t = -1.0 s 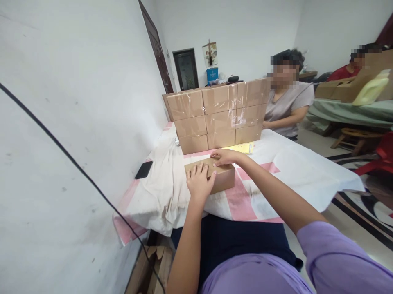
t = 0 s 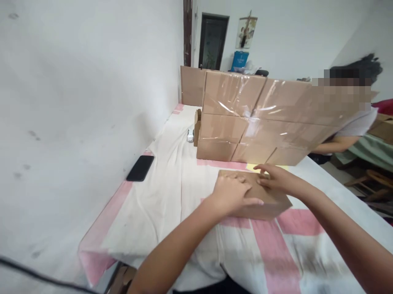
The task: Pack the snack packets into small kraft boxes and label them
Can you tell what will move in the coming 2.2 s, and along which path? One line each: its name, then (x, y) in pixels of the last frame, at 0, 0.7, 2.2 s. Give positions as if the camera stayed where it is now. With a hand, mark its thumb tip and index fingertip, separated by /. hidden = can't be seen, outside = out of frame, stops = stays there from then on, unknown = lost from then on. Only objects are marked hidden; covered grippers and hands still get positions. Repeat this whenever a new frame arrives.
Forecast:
small kraft box with taped flaps: (255, 196) (230, 190) (230, 190)
small plain kraft box: (197, 127) (191, 119) (187, 128)
left hand: (257, 196)/(249, 185) (201, 161)/(201, 166) (189, 135)/(187, 137)
right hand: (259, 177)/(253, 169) (185, 132)/(185, 126) (180, 127)/(179, 126)

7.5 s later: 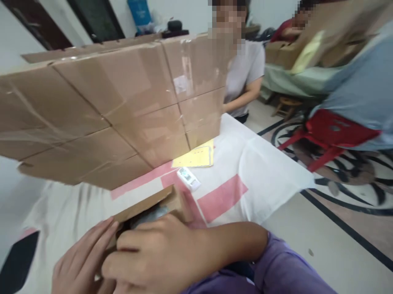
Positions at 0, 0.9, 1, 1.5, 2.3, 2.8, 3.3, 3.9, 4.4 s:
right hand: (113, 279)/(122, 269) (192, 216)/(190, 217) (189, 218)/(186, 220) (185, 218)/(184, 221) (183, 220)/(185, 222) (181, 220)/(178, 194) (180, 221)/(177, 203) (182, 224)/(180, 208) (184, 223)/(185, 210)

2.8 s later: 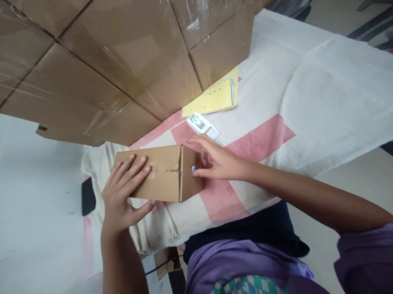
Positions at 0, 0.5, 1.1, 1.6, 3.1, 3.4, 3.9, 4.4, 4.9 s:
small kraft box with taped flaps: (160, 173) (160, 173) (164, 177) (167, 179) (167, 179) (167, 180) (166, 180) (158, 181) (156, 186)
small blue-edged label sticker: (193, 171) (193, 170) (193, 175) (196, 176) (196, 178) (196, 177) (196, 177) (195, 179) (191, 186)
left hand: (155, 194)/(152, 166) (156, 194)/(153, 166) (193, 186)/(156, 171) (197, 180)/(150, 187) (195, 180)/(160, 192) (194, 180)/(160, 193) (194, 181)/(159, 193) (197, 184)/(159, 198) (131, 174)/(134, 171)
right hand: (193, 173)/(186, 145) (192, 175)/(186, 155) (194, 178)/(190, 160) (197, 177)/(197, 163) (195, 171)/(202, 163) (196, 175)/(202, 163) (197, 175)/(202, 164) (197, 179)/(193, 160) (175, 166)/(154, 163)

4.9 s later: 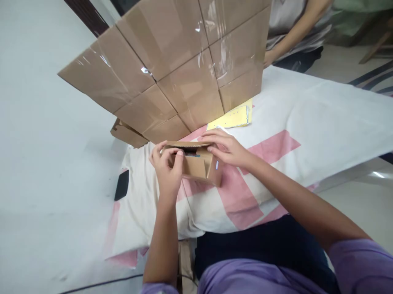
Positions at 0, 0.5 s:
right hand: (209, 147)/(198, 143) (212, 150)/(200, 151)

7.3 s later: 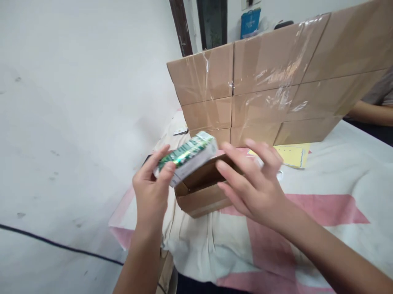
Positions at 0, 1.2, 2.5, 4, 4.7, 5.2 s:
small plain kraft box: (206, 189) (200, 185) (220, 205) (246, 236) (249, 232) (241, 218)
right hand: (227, 182)/(213, 180) (209, 171)/(208, 161) unknown

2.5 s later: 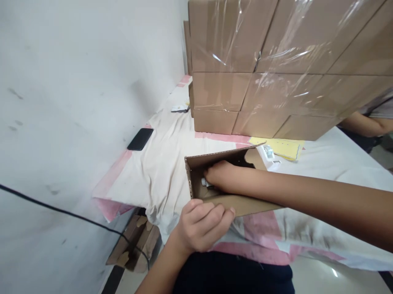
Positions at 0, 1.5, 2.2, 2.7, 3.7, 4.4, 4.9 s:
small plain kraft box: (227, 184) (253, 213) (253, 210) (243, 198) (243, 195) (245, 199) (248, 200)
left hand: (225, 211)/(233, 212) (216, 206)/(216, 182) (221, 196)/(231, 177) (243, 207)/(240, 178) (242, 210)/(243, 183) (245, 213)/(245, 184) (247, 214)/(246, 185)

